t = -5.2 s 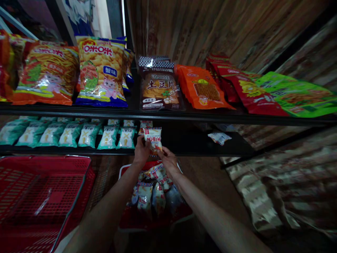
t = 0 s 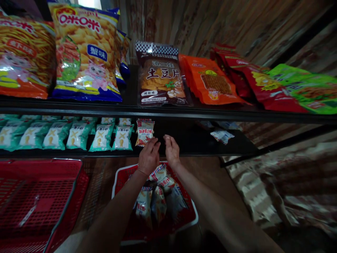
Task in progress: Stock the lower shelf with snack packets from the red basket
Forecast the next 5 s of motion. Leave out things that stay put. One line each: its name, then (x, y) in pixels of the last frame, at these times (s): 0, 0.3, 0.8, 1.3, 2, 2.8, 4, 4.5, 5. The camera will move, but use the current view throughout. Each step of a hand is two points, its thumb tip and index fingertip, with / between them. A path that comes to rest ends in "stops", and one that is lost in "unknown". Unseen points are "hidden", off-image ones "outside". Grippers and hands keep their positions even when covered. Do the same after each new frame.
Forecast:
white and orange snack packet with striped edges: (164, 179) (164, 179) (164, 179) (165, 177) (167, 174) (176, 179) (162, 184) (172, 172) (176, 177)
left hand: (156, 151)/(161, 143) (167, 173)/(170, 171) (169, 185)/(168, 173) (168, 179)/(162, 167) (169, 175)/(163, 164) (176, 182)/(167, 176) (153, 164)/(146, 167) (155, 162)/(158, 163) (184, 192)/(171, 160)
right hand: (169, 140)/(165, 138) (173, 165)/(169, 162) (179, 189)/(174, 179) (173, 191)/(171, 175) (174, 184)/(171, 170) (190, 166)/(189, 155) (185, 185)/(187, 183) (190, 191)/(198, 192) (204, 180)/(202, 163)

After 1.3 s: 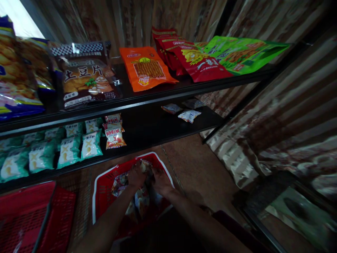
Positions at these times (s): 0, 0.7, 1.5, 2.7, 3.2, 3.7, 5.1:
white and orange snack packet with striped edges: (146, 170) (143, 167) (135, 172) (118, 181) (124, 166) (125, 170) (133, 172)
left hand: (146, 171)/(140, 162) (142, 167)/(137, 158) (126, 172)/(124, 169) (103, 163)/(101, 168) (104, 160)/(109, 160) (125, 180)/(122, 153) (130, 179)/(131, 162)
right hand: (153, 181)/(150, 166) (149, 174)/(146, 162) (145, 153)/(148, 144) (142, 173)/(142, 170) (143, 177)/(149, 175) (153, 162)/(152, 147) (149, 154)/(152, 156)

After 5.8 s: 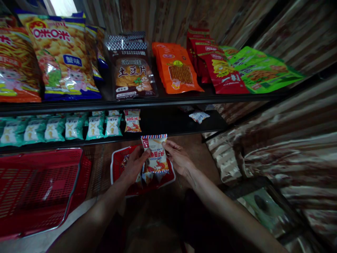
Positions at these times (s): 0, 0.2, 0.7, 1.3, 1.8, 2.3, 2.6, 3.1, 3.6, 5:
white and orange snack packet with striped edges: (155, 154) (150, 147) (142, 145) (135, 141) (138, 138) (140, 136) (140, 138) (138, 138) (137, 141) (156, 145)
left hand: (151, 149)/(151, 147) (145, 143)/(145, 144) (134, 141)/(136, 142) (127, 138)/(128, 141) (131, 138)/(131, 139) (139, 143)/(135, 135) (138, 144)/(135, 134) (137, 144)/(136, 137) (136, 147)/(134, 138) (151, 149)/(150, 138)
right hand: (162, 143)/(162, 143) (158, 141)/(157, 139) (148, 144)/(147, 140) (145, 152)/(147, 150) (145, 150)/(147, 150) (146, 149)/(149, 149) (145, 150)/(148, 150) (147, 149)/(151, 148) (146, 151)/(150, 148) (162, 137)/(164, 137)

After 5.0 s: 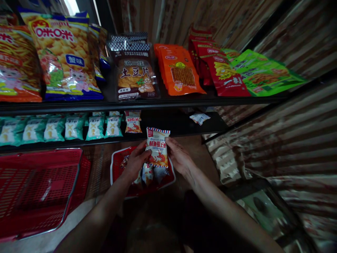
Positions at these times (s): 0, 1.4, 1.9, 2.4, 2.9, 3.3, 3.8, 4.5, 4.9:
white and orange snack packet with striped edges: (157, 147) (152, 136) (145, 140) (143, 143) (155, 160) (157, 159) (158, 157) (160, 145) (160, 146)
left hand: (153, 151)/(151, 140) (143, 146)/(136, 136) (140, 142)/(143, 137) (136, 140)/(141, 136) (152, 152)/(155, 149) (157, 154)/(159, 152) (158, 156)/(159, 154) (156, 154)/(155, 154) (155, 155)/(153, 156)
right hand: (164, 139)/(165, 138) (157, 144)/(159, 139) (156, 156)/(148, 146) (144, 169)/(136, 163) (157, 142)/(156, 140) (159, 140)/(159, 143) (164, 138)/(162, 140) (173, 134)/(173, 136) (172, 133)/(172, 135)

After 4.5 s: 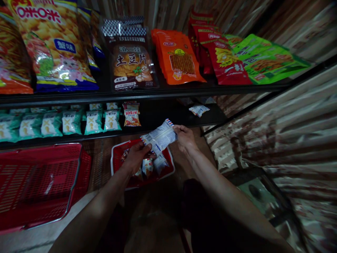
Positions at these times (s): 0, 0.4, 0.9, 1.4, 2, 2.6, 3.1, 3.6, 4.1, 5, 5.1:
white and orange snack packet with striped edges: (160, 137) (160, 137) (154, 128) (152, 133) (148, 140) (145, 144) (147, 145) (150, 142) (153, 142) (146, 140) (147, 141)
left hand: (155, 145)/(154, 146) (155, 146)/(153, 148) (151, 144)/(149, 142) (143, 142)/(142, 133) (135, 135)/(136, 135) (133, 136)/(135, 137) (131, 132)/(137, 135) (141, 136)/(142, 132) (141, 135)/(140, 131) (136, 133)/(134, 130) (136, 134)/(134, 131)
right hand: (173, 126)/(173, 128) (171, 124)/(172, 126) (155, 139)/(156, 133) (160, 139)/(159, 129) (160, 143)/(155, 135) (146, 162)/(146, 139) (149, 167)/(147, 137) (154, 155)/(151, 135) (165, 143)/(150, 142) (151, 150)/(153, 148) (151, 151)/(153, 150)

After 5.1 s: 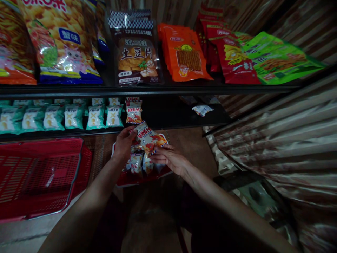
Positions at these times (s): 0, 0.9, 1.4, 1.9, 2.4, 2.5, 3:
white and orange snack packet with striped edges: (149, 138) (152, 137) (151, 137) (157, 136) (161, 129) (161, 126) (160, 116)
left hand: (138, 130)/(136, 128) (146, 135)/(146, 135) (153, 143)/(148, 133) (159, 145)/(153, 131) (159, 136)/(154, 125) (159, 132)/(154, 122) (158, 123)/(154, 113)
right hand: (153, 148)/(155, 147) (153, 145)/(157, 147) (152, 148)/(155, 148) (166, 140)/(168, 135) (165, 136)/(167, 130) (166, 132)/(169, 127) (162, 121)/(167, 120)

